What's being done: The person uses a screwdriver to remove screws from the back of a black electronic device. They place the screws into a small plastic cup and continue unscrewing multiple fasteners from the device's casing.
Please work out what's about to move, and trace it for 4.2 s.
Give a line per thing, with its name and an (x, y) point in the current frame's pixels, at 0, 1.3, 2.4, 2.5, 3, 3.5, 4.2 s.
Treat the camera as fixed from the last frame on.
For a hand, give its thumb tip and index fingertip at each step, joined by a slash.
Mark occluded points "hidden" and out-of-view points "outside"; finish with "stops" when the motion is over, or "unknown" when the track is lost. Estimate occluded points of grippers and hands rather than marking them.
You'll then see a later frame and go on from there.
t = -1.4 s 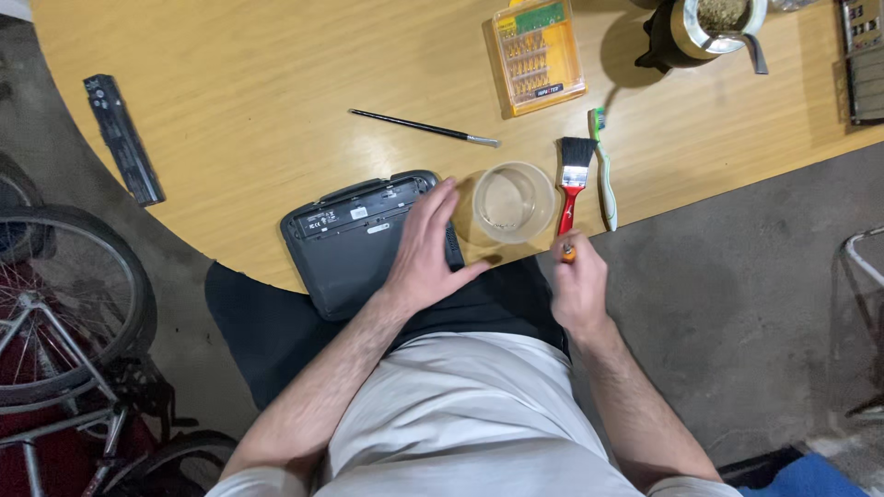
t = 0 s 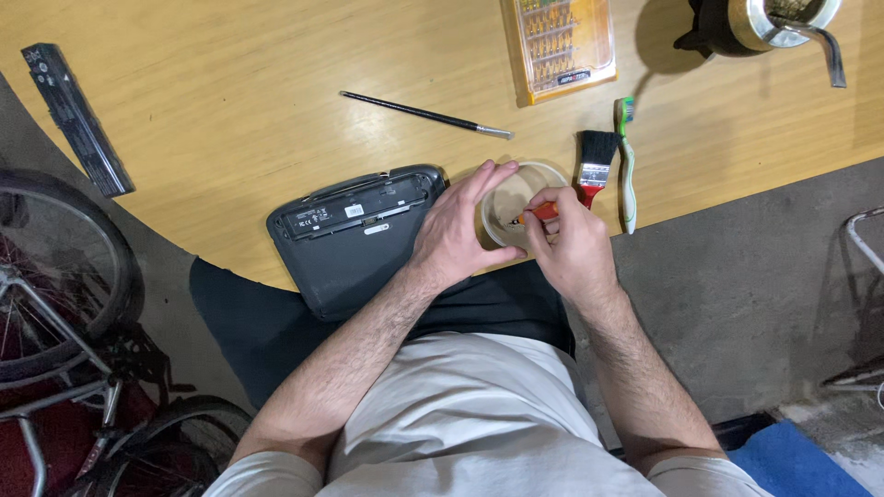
orange and red screwdriver: (539, 214) (579, 201) (382, 207) (382, 205) (380, 209) (377, 212) (336, 220)
left hand: (528, 253)/(493, 157) (526, 222)/(519, 189) (338, 231)/(323, 215) (333, 232)/(326, 221) (339, 228)/(336, 228) (341, 230)/(330, 222) (339, 249)/(310, 221)
right hand: (530, 215)/(536, 205) (582, 195)/(600, 182) (370, 208)/(388, 189) (371, 205)/(388, 188) (366, 210)/(382, 193) (366, 213)/(381, 192) (325, 223)/(330, 213)

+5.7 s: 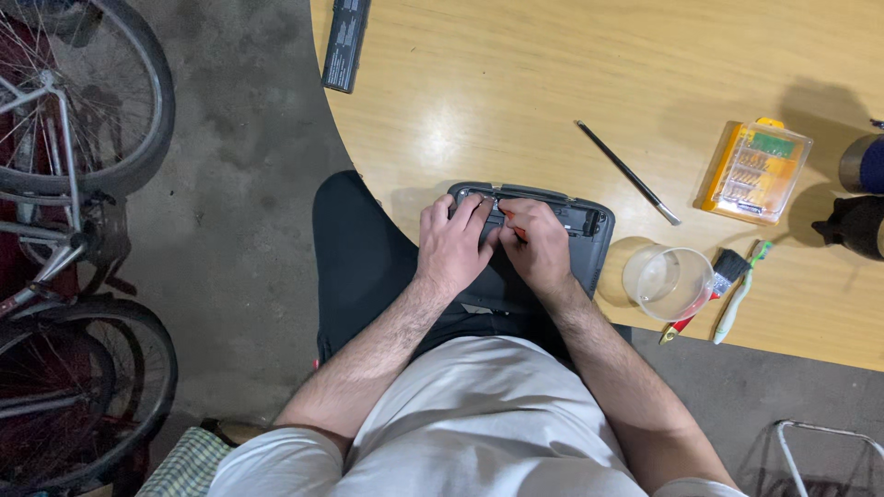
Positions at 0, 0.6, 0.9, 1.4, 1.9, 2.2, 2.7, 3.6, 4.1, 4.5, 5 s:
orange and red screwdriver: (514, 222) (519, 218) (521, 212) (505, 194) (503, 195) (510, 192) hidden hidden (499, 196) stops
right hand: (504, 218)/(505, 222) (507, 214)/(510, 217) (510, 209)/(519, 207) (500, 196)/(519, 197) (503, 201)/(522, 187) (506, 197)/(533, 188) (507, 192)/(528, 196) (504, 206)/(522, 209) (501, 205)/(516, 196) stops

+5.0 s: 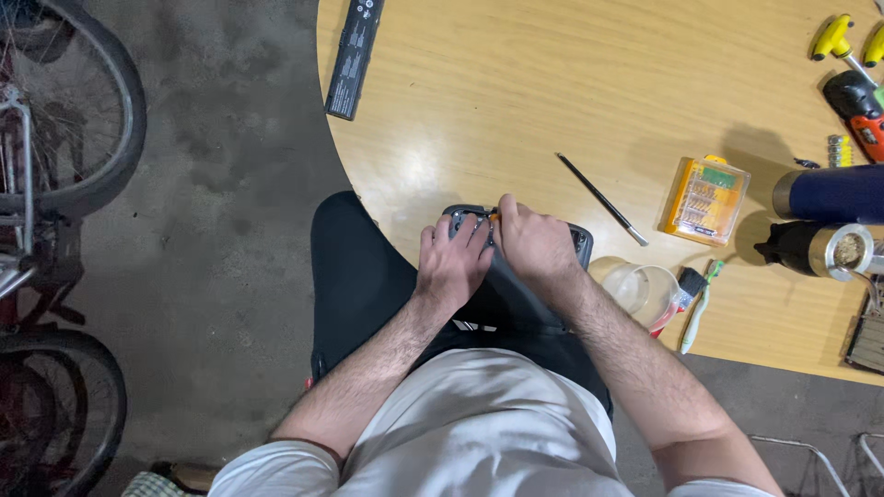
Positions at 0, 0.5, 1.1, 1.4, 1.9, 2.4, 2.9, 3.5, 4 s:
orange and red screwdriver: (495, 218) (517, 227) (555, 321) (597, 355) (679, 325) (669, 318) (659, 309) (658, 311) (668, 311)
left hand: (492, 249)/(486, 223) (490, 249)/(485, 221) (488, 255)/(493, 228) (544, 302)/(561, 266) (630, 337)/(654, 269) (633, 328)/(651, 259) (625, 328)/(636, 256) stops
right hand: (497, 225)/(510, 218) (518, 230)/(529, 227) (555, 319)/(553, 312) (615, 352)/(598, 345) (676, 315)/(682, 317) (667, 312)/(674, 310) (651, 305)/(662, 299) (648, 308)/(660, 302) (662, 309)/(677, 301)

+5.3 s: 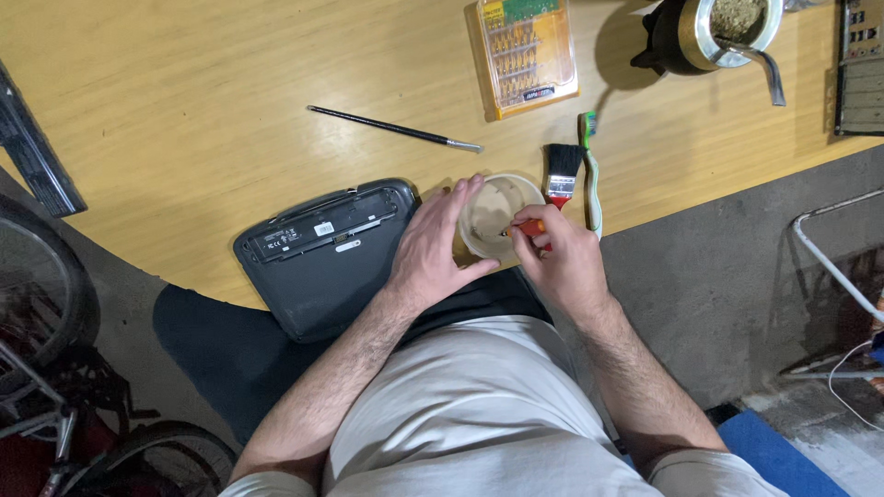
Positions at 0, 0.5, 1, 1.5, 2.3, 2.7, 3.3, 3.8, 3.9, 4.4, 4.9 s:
orange and red screwdriver: (526, 228) (524, 226) (544, 224) (512, 226) (528, 222) (547, 219) (561, 231) (417, 229) (406, 235) (393, 234) (387, 236)
left hand: (497, 263)/(462, 180) (499, 262)/(465, 179) (495, 225)/(491, 222) (489, 265)/(467, 177) (490, 252)/(480, 202) (499, 233)/(495, 225) (448, 240)/(436, 223) (393, 262)/(360, 241) (387, 264)/(356, 243) (383, 262)/(352, 231) (382, 257)/(352, 223)
right hand: (513, 230)/(516, 217) (512, 231)/(514, 219) (536, 220)/(549, 207) (501, 227)/(501, 219) (526, 219)/(532, 208) (546, 216)/(559, 199) (545, 228)/(596, 191) (409, 225)/(414, 217) (384, 230)/(396, 227) (375, 226)/(384, 226) (371, 228)/(378, 230)

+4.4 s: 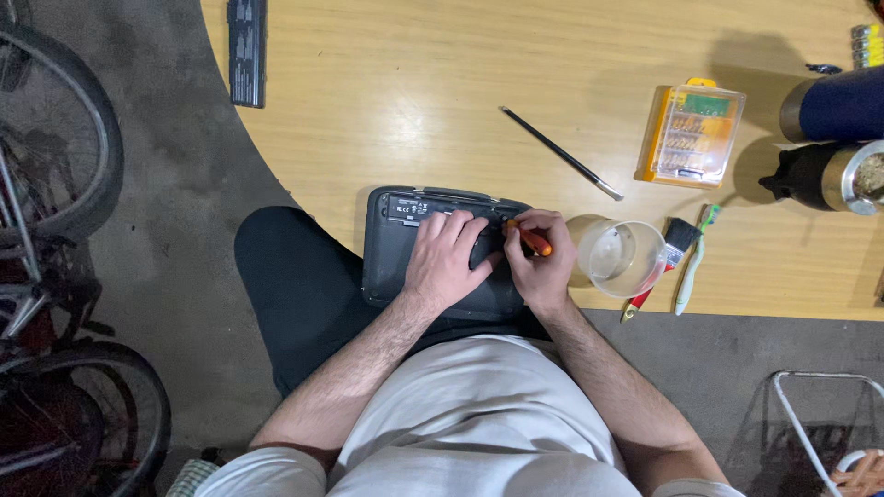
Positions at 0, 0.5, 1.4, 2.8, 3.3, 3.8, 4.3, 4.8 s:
orange and red screwdriver: (529, 237) (527, 236) (528, 234) (528, 223) (502, 211) (509, 215) (508, 213) (502, 212)
right hand: (514, 225)/(525, 228) (513, 225)/(523, 228) (513, 221)/(523, 225) (512, 220)/(527, 219) (511, 223)/(509, 212) (518, 227)/(513, 216) (516, 224)/(512, 217) (506, 208)/(516, 210)

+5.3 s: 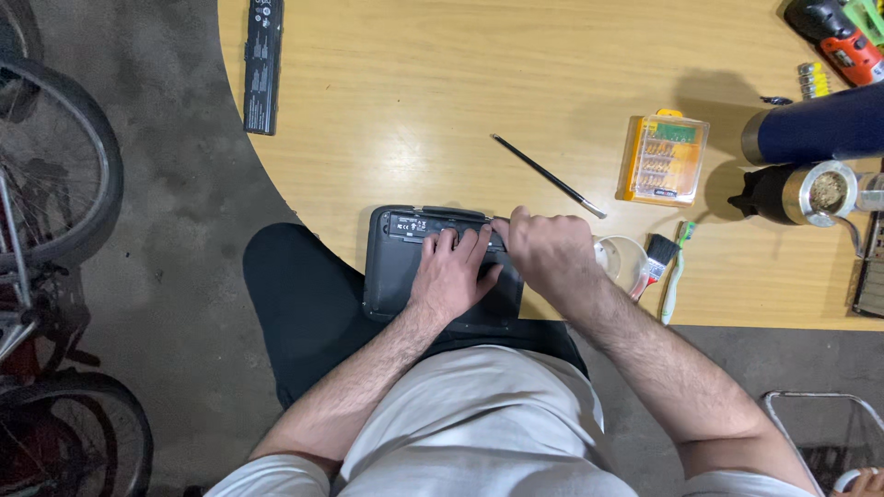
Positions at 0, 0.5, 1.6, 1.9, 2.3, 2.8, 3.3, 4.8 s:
orange and red screwdriver: (497, 227) (498, 228) (497, 228) (500, 227) (517, 241) (566, 326) (636, 325) (613, 277)
black netbook laptop: (443, 268) (443, 268) (443, 268) (443, 268) (443, 268) (454, 263) (462, 258) (462, 258)
left hand: (497, 268)/(488, 227) (498, 268)/(489, 227) (496, 268)/(491, 229) (496, 270)/(491, 230) (491, 297)/(491, 238) (491, 325)/(502, 246) (510, 310)/(513, 241) (514, 302)/(513, 241)
right hand: (503, 223)/(526, 233) (494, 235)/(514, 231) (509, 245)/(516, 236) (508, 237)/(514, 236) (514, 249)/(521, 239) (569, 324)/(561, 321) (627, 320)/(636, 319) (600, 278)/(611, 269)

